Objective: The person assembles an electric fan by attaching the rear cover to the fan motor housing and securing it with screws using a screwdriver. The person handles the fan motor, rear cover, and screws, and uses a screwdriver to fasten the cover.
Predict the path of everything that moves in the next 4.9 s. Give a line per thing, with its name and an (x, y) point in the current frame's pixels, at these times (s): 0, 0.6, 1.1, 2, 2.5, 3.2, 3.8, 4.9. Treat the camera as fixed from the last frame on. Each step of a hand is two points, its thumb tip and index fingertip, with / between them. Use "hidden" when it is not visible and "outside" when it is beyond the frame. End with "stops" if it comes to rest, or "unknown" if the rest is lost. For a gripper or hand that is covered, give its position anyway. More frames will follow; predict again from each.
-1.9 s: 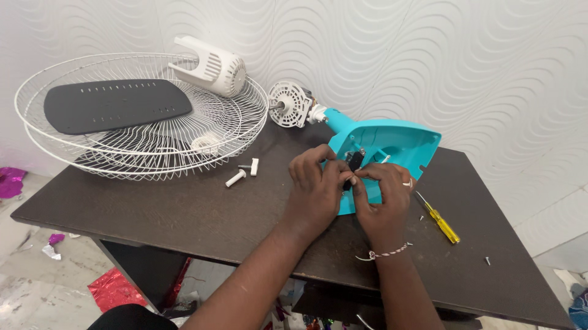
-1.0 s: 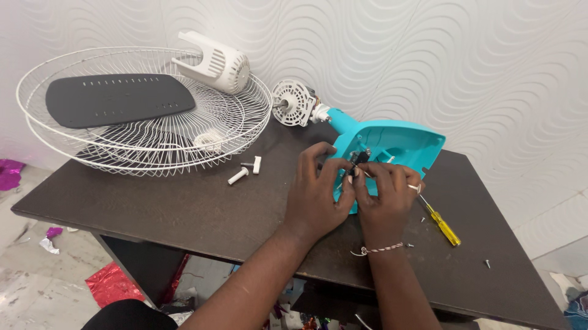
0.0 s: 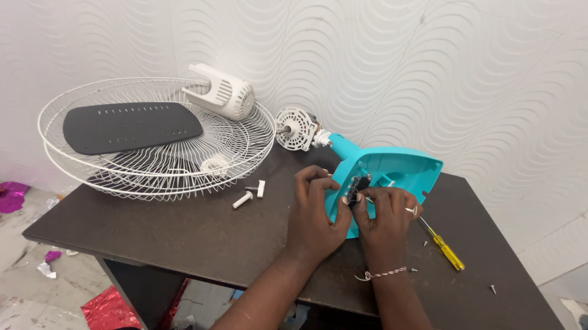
left hand: (344, 200)/(333, 185) (348, 205)/(336, 185) (345, 203)/(343, 186) (345, 204)/(347, 183) (347, 201)/(339, 187) (347, 202)/(344, 183) (343, 209)/(347, 190) (349, 211)/(349, 192)
right hand: (356, 198)/(363, 195) (353, 196)/(362, 196) (353, 197)/(362, 196) (351, 199)/(356, 198) (349, 199)/(354, 199) (350, 199)/(357, 198) (352, 203)/(356, 195) (354, 210)/(358, 194)

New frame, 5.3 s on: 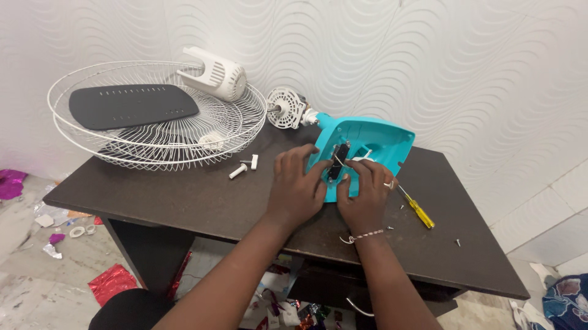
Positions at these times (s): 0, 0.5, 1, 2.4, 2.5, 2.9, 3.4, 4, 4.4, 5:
teal fan base with motor: (358, 153) (347, 147) stops
black vented cover plate: (133, 106) (133, 106) (133, 106) (133, 106) (133, 106) (131, 100) (125, 84) (107, 79) (120, 72) (108, 24)
left hand: (320, 179)/(327, 160) (276, 204)/(284, 182) (250, 194)/(250, 183) (166, 137)/(155, 122) (164, 134)/(159, 120) (138, 116)/(144, 115) (124, 97)/(129, 97) (119, 77)/(118, 75) (112, 65)/(108, 57) (97, 47)/(92, 36)
right hand: (346, 177)/(348, 162) (385, 201)/(386, 194) (389, 221)/(393, 215) (231, 174)/(223, 152) (235, 171)/(230, 149) (246, 171)/(244, 154) (245, 170)/(242, 157) stops

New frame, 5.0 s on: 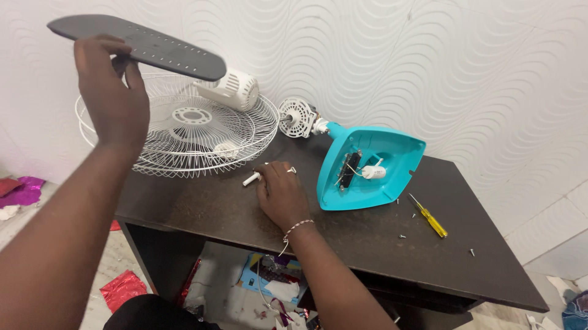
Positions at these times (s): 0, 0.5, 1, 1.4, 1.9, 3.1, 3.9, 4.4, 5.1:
teal fan base with motor: (366, 163) (366, 163) (366, 163) (366, 163) (366, 163) (364, 161) (360, 159) (354, 157) (345, 154)
black vented cover plate: (140, 45) (208, 90) (245, 146) (256, 157) (342, 174) (382, 175) (377, 177) (369, 174) (354, 173)
left hand: (127, 65)/(124, 55) (172, 115)/(170, 106) (199, 150)/(195, 145) (214, 163)/(202, 159) (283, 225)/(291, 204) (351, 192)/(330, 154) (344, 184)/(328, 156) (338, 174)/(322, 158) (312, 168)/(304, 162)
right hand: (261, 181)/(258, 171) (264, 180)/(273, 158) (264, 197)/(263, 178) (270, 245)/(270, 221) (398, 210)/(390, 193) (438, 170)/(432, 173) (427, 177)/(421, 179) (415, 172)/(420, 170) (404, 170)/(399, 156)

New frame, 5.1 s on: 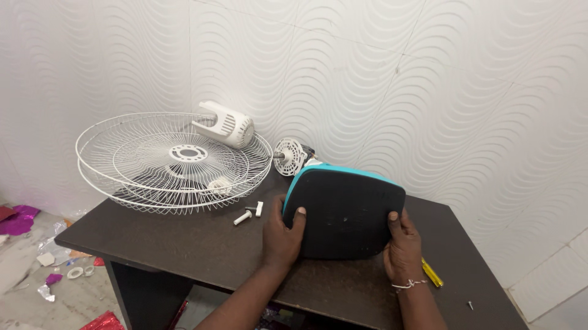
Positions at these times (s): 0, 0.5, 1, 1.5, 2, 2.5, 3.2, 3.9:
teal fan base with motor: (336, 194) (336, 195) (342, 190) (346, 188) (345, 193) (345, 195) (349, 198) (352, 203)
black vented cover plate: (344, 215) (343, 216) (351, 209) (358, 199) (356, 207) (353, 212) (356, 214) (361, 218)
left hand: (303, 207)/(296, 201) (316, 206)/(301, 210) (325, 204)/(309, 198) (325, 214)/(320, 193) (324, 217)/(317, 197) (341, 197)/(326, 170) (345, 204)/(331, 172) (355, 207)/(337, 177)
right hand: (393, 212)/(389, 198) (389, 213)/(389, 199) (397, 209)/(394, 198) (405, 206)/(400, 197) (400, 207)/(400, 195) (396, 208)/(397, 195) (406, 215)/(407, 208) (482, 275)/(480, 273)

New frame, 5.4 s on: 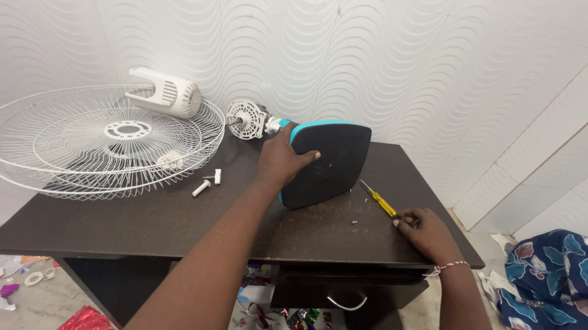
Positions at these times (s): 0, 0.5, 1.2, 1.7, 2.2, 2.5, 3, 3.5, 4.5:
small silver screw: hidden hidden (330, 154) (300, 141) (297, 140) (297, 140) (298, 141) stops
right hand: (398, 223)/(401, 216) (401, 216)/(405, 215) (337, 158)/(336, 152) (304, 146)/(306, 138) (299, 146)/(304, 140) (299, 144)/(302, 140) (300, 144)/(304, 142) (305, 143)/(306, 139) (367, 157)/(370, 154)

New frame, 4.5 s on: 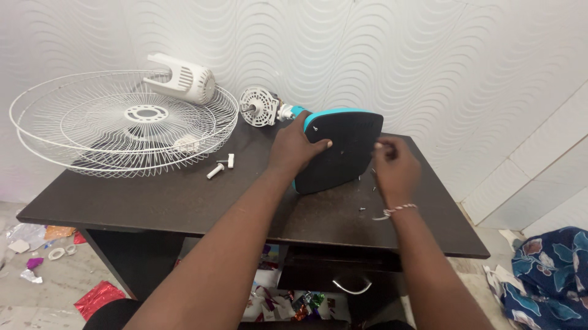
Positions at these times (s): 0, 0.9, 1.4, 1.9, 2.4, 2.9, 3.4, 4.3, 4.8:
yellow screwdriver: hidden (386, 189) (404, 180) (365, 166) (345, 153) (345, 154) (348, 150) (373, 150) (375, 149)
right hand: (378, 146)/(381, 143) (389, 190)/(397, 193) (406, 189)/(415, 188) (357, 173)/(366, 162) (338, 160)/(344, 152) (339, 160)/(344, 153) (343, 154)/(353, 150) (348, 144)/(356, 150) (346, 145)/(353, 143)

